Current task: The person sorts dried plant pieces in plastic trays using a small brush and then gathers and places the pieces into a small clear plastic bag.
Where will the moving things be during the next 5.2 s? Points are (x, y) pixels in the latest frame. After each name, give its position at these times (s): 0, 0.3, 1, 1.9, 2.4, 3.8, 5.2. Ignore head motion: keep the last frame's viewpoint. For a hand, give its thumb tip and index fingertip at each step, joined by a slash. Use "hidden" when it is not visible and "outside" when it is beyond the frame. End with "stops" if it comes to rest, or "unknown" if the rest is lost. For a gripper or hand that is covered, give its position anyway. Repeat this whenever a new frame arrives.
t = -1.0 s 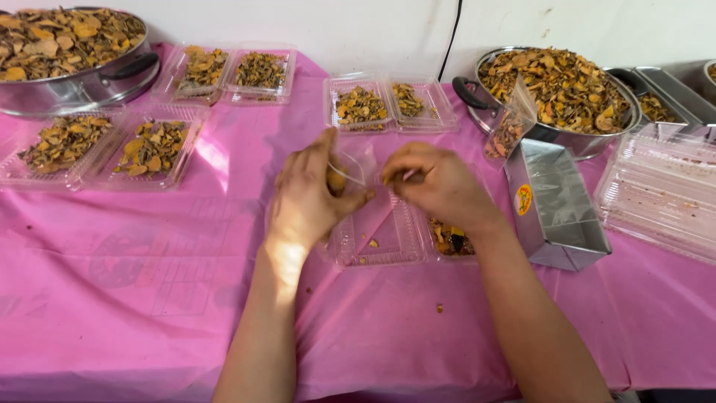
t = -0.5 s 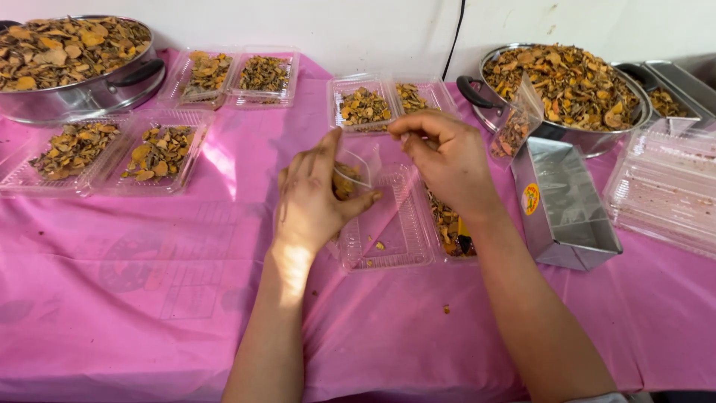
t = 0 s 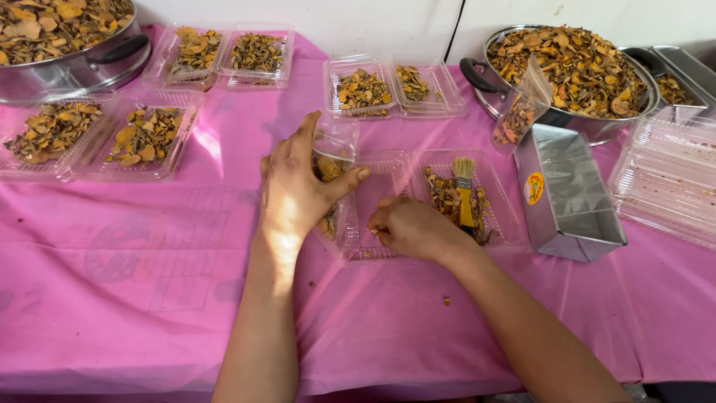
small clear zip bag of dried plant pieces: (331, 172) (336, 166) (340, 159) (459, 114) (459, 103) (480, 118) hidden
left hand: (365, 176)/(315, 115) (368, 182)/(318, 111) (373, 169)/(313, 98) (438, 68)/(436, 63) (458, 61)/(450, 10) (485, 74)/(476, 84) (422, 55)/(418, 26)
right hand: (379, 239)/(382, 235) (383, 210)/(380, 195) (366, 167)/(358, 107) (515, 44)/(506, 56) (511, 56)/(514, 50) (494, 90)/(505, 71) outside/(714, 76)

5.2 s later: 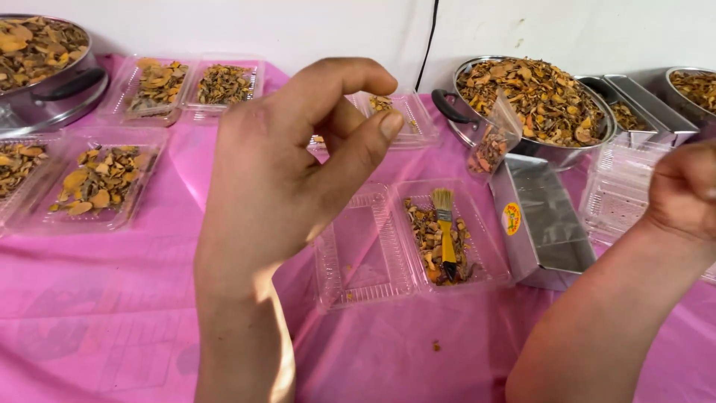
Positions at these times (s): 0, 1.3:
left hand: (393, 124)/(386, 96) (453, 129)/(401, 62)
right hand: (680, 120)/(668, 117) (576, 87)/(590, 69)

